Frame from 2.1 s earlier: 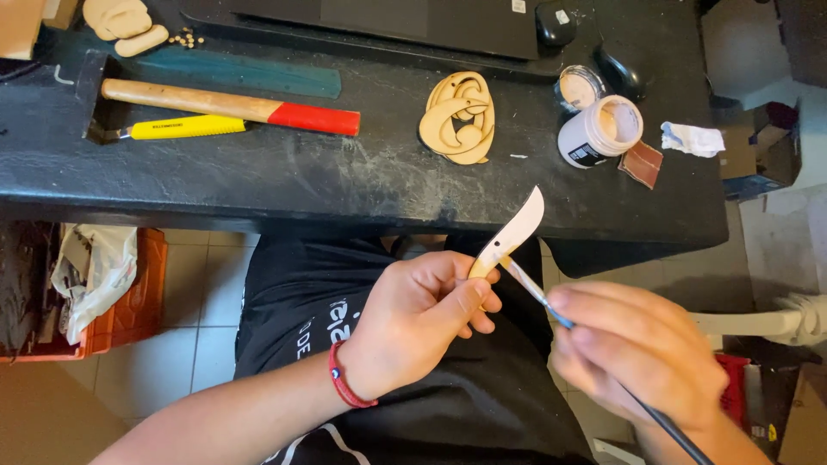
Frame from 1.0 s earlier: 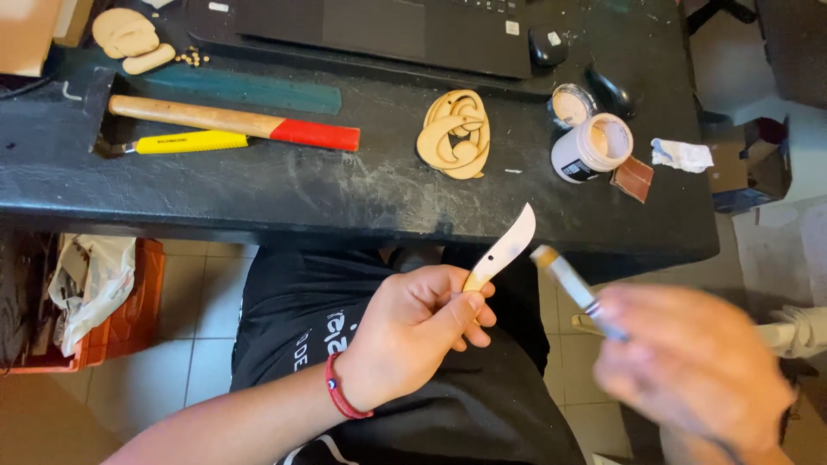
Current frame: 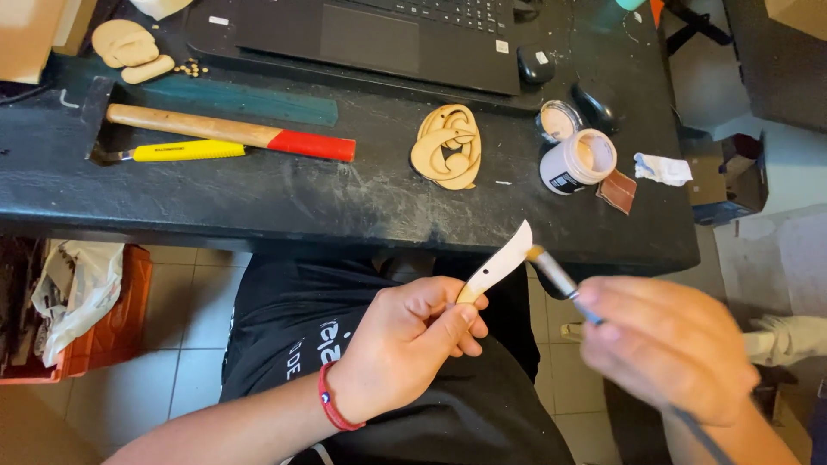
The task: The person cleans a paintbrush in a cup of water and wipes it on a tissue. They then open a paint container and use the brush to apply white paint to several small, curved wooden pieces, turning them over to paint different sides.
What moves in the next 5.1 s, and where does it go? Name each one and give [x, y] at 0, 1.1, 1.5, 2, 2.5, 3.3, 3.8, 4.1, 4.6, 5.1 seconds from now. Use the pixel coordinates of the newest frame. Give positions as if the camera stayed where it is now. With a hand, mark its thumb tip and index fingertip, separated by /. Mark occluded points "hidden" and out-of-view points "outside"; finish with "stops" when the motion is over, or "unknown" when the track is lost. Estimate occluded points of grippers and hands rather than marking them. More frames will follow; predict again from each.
S-curved wooden piece with a hole: [486, 273] [486, 277] [486, 275] [488, 278] [487, 278] [485, 275] [496, 285] [499, 282] [537, 298] [521, 313]
paintbrush with dark handle: [633, 362] [660, 365] [655, 351] [618, 384] [647, 370] [584, 368] [732, 307] [716, 315] [626, 344] [621, 331]
left hand: [470, 307]/[485, 309] [469, 308]/[482, 311] [468, 308]/[481, 311] [470, 309]/[483, 313] [466, 308]/[480, 312] [469, 307]/[481, 311] [463, 293]/[472, 297] [462, 280]/[470, 257] [529, 296]/[532, 276] [534, 291]/[518, 270]
right hand: [576, 336]/[598, 324] [614, 354]/[645, 339] [613, 332]/[631, 317] [565, 381]/[592, 363] [598, 390]/[634, 360] [544, 366]/[562, 346] [707, 302]/[710, 294] [680, 293]/[666, 285] [547, 304]/[553, 279] [537, 296]/[528, 287]

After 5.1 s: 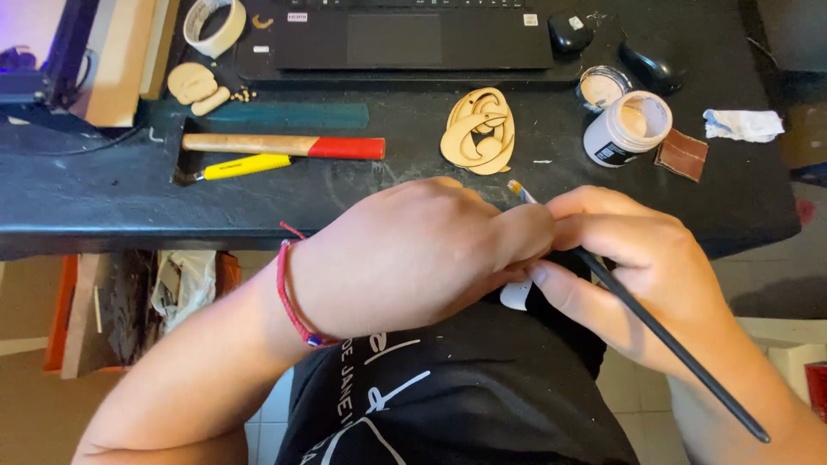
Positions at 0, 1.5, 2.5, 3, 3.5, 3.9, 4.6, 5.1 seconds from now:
S-curved wooden piece with a hole: [518, 287] [541, 315] [483, 297] stops
paintbrush with dark handle: [627, 300] [629, 280] [750, 263] [658, 337] [622, 352] [596, 358] [637, 322] [653, 343]
left hand: [529, 264]/[511, 244] [524, 332]/[541, 317] [464, 301]/[482, 308] [470, 307]/[487, 317] [466, 303]/[477, 312] [468, 303]/[488, 310] [465, 301]/[480, 308] [465, 306]/[479, 310]
right hand: [533, 268]/[529, 261] [573, 287]/[560, 287] [755, 280]/[752, 258] [621, 335]/[638, 312] [587, 341]/[608, 328] [557, 349]/[563, 333] [592, 308]/[611, 297] [612, 326]/[623, 309]

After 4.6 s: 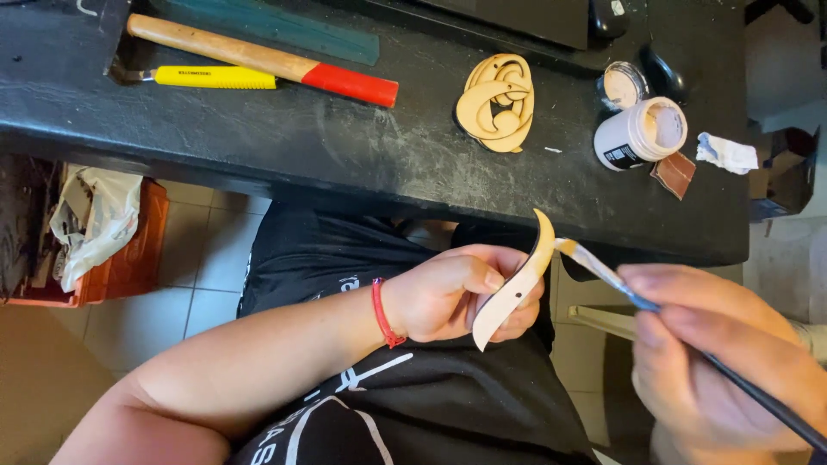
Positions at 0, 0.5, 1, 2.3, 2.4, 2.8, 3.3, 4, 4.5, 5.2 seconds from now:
S-curved wooden piece with a hole: [517, 293] [512, 297] [515, 296] [511, 306] [510, 305] [510, 308] [512, 309] [515, 301] [518, 300] [516, 307]
paintbrush with dark handle: [698, 346] [710, 369] [681, 368] [668, 375] [691, 373] [687, 382] [604, 421] [627, 397] [606, 416] [678, 348]
left hand: [499, 294]/[508, 303] [493, 298]/[502, 303] [498, 298]/[513, 308] [499, 311]/[497, 310] [494, 310]/[496, 311] [497, 309]/[499, 316] [499, 308]/[502, 315] [497, 300]/[532, 316] [501, 297]/[509, 311] [501, 310]/[498, 313]
right hand: [640, 322]/[674, 316] [654, 343]/[687, 332] [621, 362]/[653, 330] [606, 375]/[642, 343] [644, 375]/[680, 347] [641, 371]/[644, 336] [567, 410]/[564, 381] [591, 417]/[624, 389] [555, 405]/[588, 403] [619, 330]/[654, 312]

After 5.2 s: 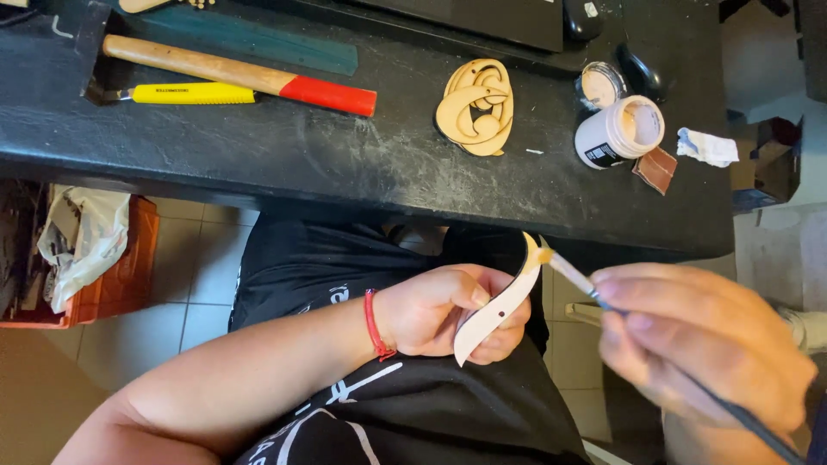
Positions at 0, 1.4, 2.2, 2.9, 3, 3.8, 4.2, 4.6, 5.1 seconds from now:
S-curved wooden piece with a hole: [500, 311] [498, 313] [503, 303] [520, 299] [522, 296] [504, 298] [503, 299] stops
paintbrush with dark handle: [659, 346] outside [762, 110] outside [773, 274] [703, 334] [683, 350] [678, 368] [678, 362]
left hand: [484, 315]/[484, 317] [500, 309]/[490, 320] [503, 294]/[495, 313] [521, 286]/[521, 303] [512, 295]/[509, 303] [491, 299]/[493, 301] [489, 301]/[489, 303] [488, 303]/[489, 305] [484, 306]/[485, 310]
right hand: [603, 329]/[633, 311] [807, 120]/[815, 115] [691, 110]/[698, 115] outside/[817, 228] [798, 286]/[774, 262] [647, 317]/[671, 306] [633, 334]/[660, 321] [624, 345]/[649, 335] [629, 351]/[649, 332]

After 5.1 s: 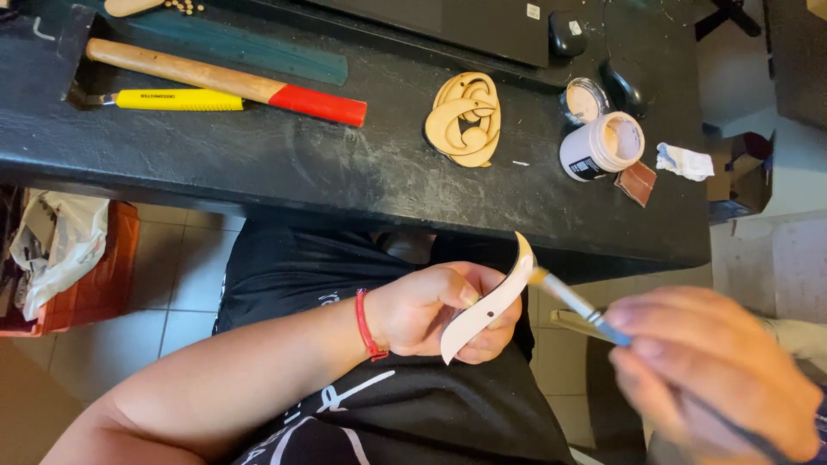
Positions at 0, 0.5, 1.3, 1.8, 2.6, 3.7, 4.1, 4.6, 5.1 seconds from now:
S-curved wooden piece with a hole: [488, 311] [486, 313] [485, 311] [488, 312] [489, 331] [490, 331] [489, 332] [490, 331] [519, 315]
paintbrush with dark handle: [662, 371] [621, 397] [659, 392] [642, 412] [675, 393] [706, 372] [704, 327] [697, 316] [713, 417]
left hand: [474, 315]/[475, 318] [471, 312]/[489, 322] [471, 313]/[471, 314] [477, 314]/[513, 323] [469, 332]/[481, 342] [472, 332]/[486, 343] [471, 332]/[480, 340] [471, 335]/[482, 340] [499, 324]/[505, 331]
right hand: [614, 359]/[634, 342] [590, 395]/[609, 377] [624, 388]/[652, 365] [599, 417]/[632, 400] [634, 393]/[658, 384] [676, 372]/[693, 367] [677, 315]/[703, 317] [654, 303]/[685, 304] [698, 430]/[712, 393]

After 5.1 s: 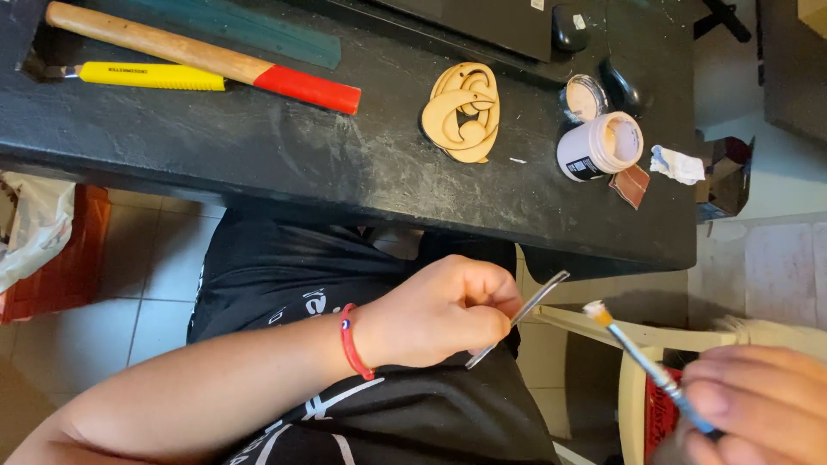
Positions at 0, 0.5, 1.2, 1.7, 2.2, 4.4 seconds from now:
S-curved wooden piece with a hole: [516, 320] [516, 311] [518, 315] [516, 322] [487, 329] [516, 313]
paintbrush with dark handle: [704, 426] [599, 390] [651, 386] [670, 360] [705, 437] [676, 376]
left hand: [495, 329]/[501, 337] [510, 318]/[498, 325] [512, 326]/[505, 334] [502, 328]/[510, 340] [470, 325]/[472, 337] [495, 321]/[523, 319]
right hand: [688, 438]/[705, 403] [574, 401]/[594, 393] [658, 450]/[662, 418] [662, 416]/[658, 381] outside/[730, 431] [681, 416]/[680, 358]

